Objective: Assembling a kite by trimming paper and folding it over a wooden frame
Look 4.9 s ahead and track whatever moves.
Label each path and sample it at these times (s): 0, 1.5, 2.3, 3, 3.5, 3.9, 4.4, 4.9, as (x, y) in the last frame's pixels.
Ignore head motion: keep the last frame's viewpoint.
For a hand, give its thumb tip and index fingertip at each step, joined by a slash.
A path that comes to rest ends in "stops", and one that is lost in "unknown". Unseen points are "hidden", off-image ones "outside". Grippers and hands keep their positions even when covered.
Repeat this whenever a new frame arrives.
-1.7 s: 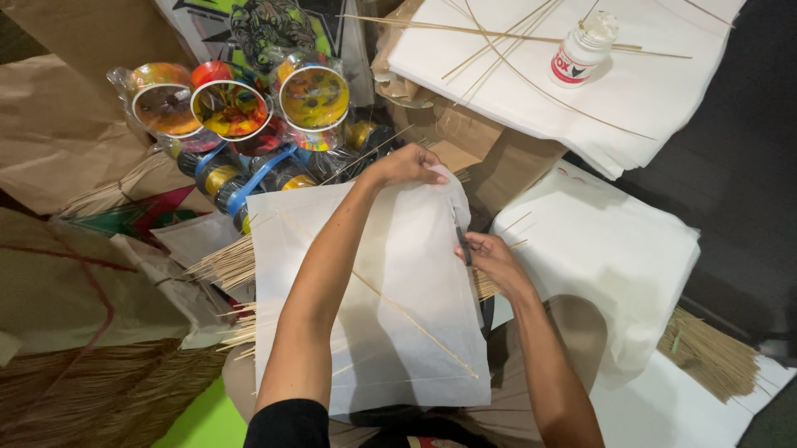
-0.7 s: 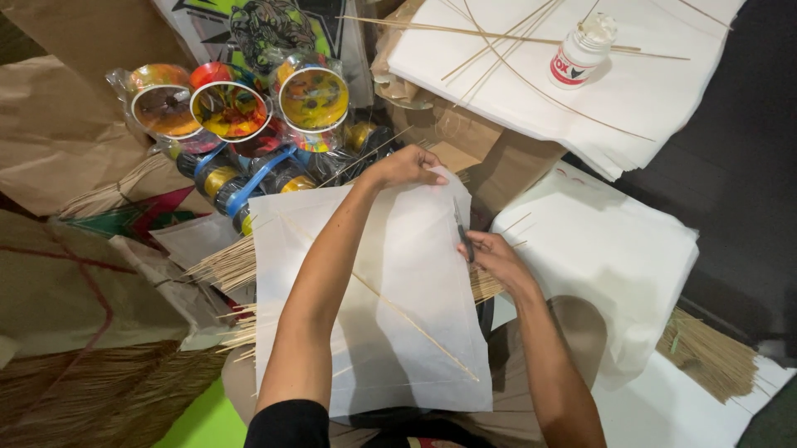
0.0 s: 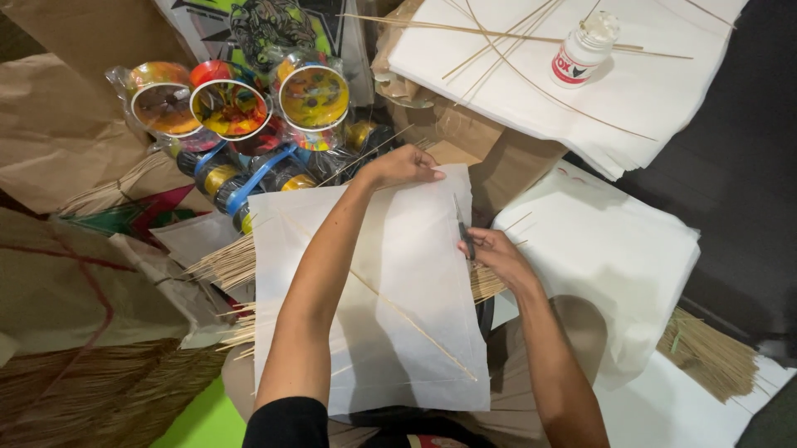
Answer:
black-handled scissors: (464, 234) (462, 231) (461, 229) (460, 226) (458, 223) stops
right hand: (459, 247)/(457, 242) (454, 244)/(453, 238) (452, 243)/(451, 234) (450, 239)/(450, 231) (449, 237)/(448, 229) (449, 235)/(448, 225) stops

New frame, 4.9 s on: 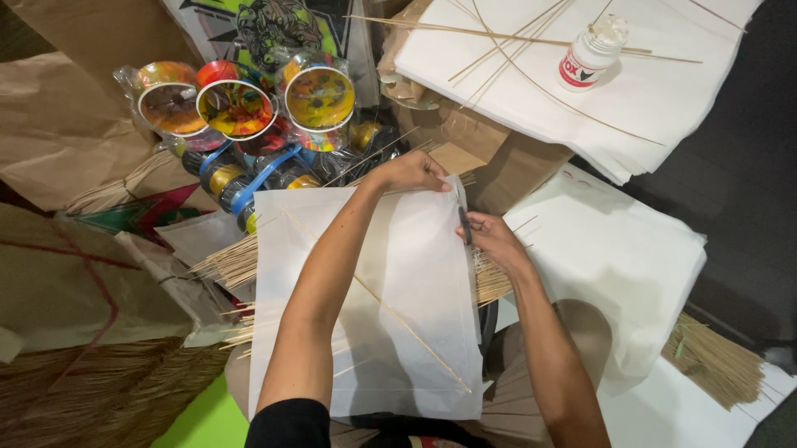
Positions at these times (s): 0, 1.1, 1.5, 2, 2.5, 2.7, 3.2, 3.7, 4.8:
left hand: (446, 186)/(443, 186) (448, 185)/(450, 182) (449, 183)/(455, 177) (449, 189)/(462, 171) (448, 191)/(462, 176) (449, 192)/(460, 178) (452, 194)/(462, 181) (455, 197)/(465, 184) (452, 199)/(461, 188)

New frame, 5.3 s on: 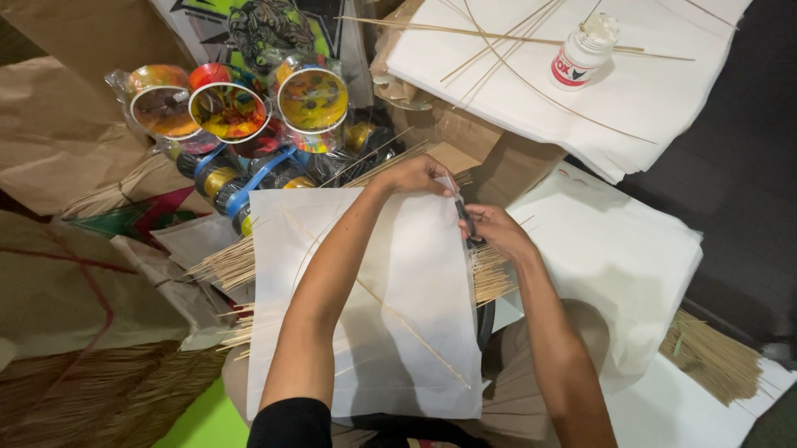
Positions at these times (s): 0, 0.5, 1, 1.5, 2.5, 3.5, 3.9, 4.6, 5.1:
black-handled scissors: (463, 212) (463, 215) (464, 216) (465, 217) (480, 201) (453, 224) (396, 236) (403, 229) (513, 84)
narrow white paper strip: hidden hidden hidden hidden (467, 233) (463, 249) (461, 256) stops
left hand: (450, 198)/(457, 190) (449, 198)/(458, 189) (449, 196)/(455, 188) (450, 196)/(455, 190) (445, 193)/(461, 170) (418, 222)/(416, 220) (403, 244)/(401, 229) (391, 217)/(392, 206) (416, 235)/(417, 214)
right hand: (458, 225)/(455, 217) (458, 228)/(456, 221) (459, 227)/(456, 223) (459, 229)/(456, 219) (464, 210)/(477, 195) (452, 247)/(455, 226) (407, 261)/(400, 241) (416, 246)/(404, 232) (529, 101)/(519, 90)

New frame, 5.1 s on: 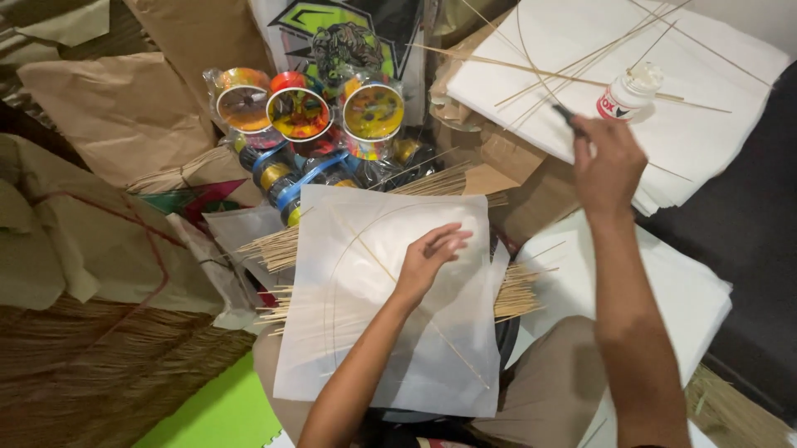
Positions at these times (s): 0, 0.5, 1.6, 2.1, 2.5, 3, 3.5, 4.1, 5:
black-handled scissors: (567, 116) (559, 115) (564, 118) (564, 118) (558, 116) (559, 113) (522, 138) (431, 186) (448, 192)
left hand: (458, 241)/(459, 224) (418, 291)/(420, 276) (404, 214)/(406, 201) (362, 209)/(362, 186) (367, 217)/(364, 195) (381, 220)/(380, 196) (381, 214)/(381, 197) (381, 209)/(382, 194) (330, 199)/(320, 193)
right hand: (580, 133)/(572, 122) (570, 134)/(572, 128) (482, 225)/(481, 232) (485, 210)/(486, 212) (580, 139)/(580, 124) (571, 133)/(581, 113) (529, 161)/(528, 130) (423, 203)/(425, 170) (439, 209)/(438, 189)

